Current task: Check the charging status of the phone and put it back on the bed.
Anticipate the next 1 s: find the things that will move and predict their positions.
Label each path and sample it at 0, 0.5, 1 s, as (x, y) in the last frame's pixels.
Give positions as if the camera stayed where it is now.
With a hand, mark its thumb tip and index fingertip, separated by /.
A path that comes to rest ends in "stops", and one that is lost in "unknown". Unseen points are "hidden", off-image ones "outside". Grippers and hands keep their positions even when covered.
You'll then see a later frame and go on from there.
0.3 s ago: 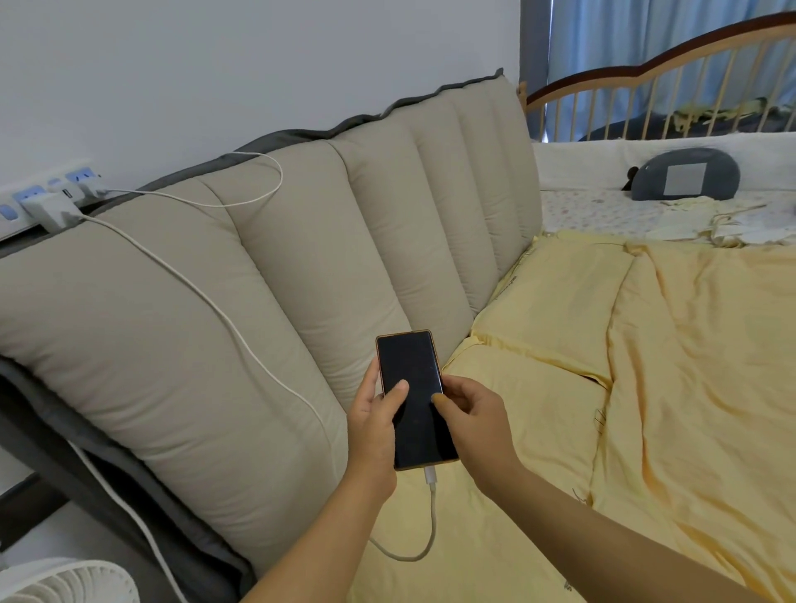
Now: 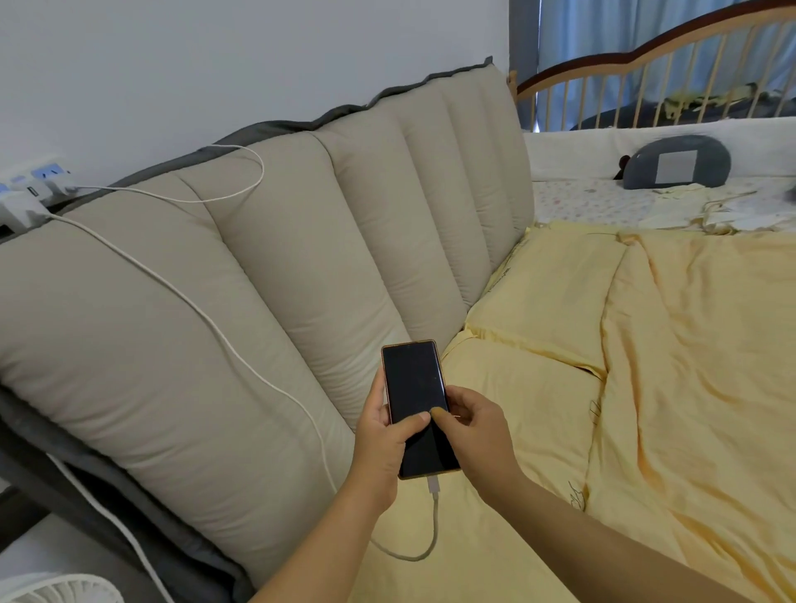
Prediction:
black smartphone in orange case: (420, 409) (464, 487) (475, 526)
left hand: (432, 418)/(391, 360) (472, 511)/(449, 445) (483, 564)/(467, 512)
right hand: (434, 406)/(427, 386) (475, 497)/(466, 479) (486, 531)/(483, 520)

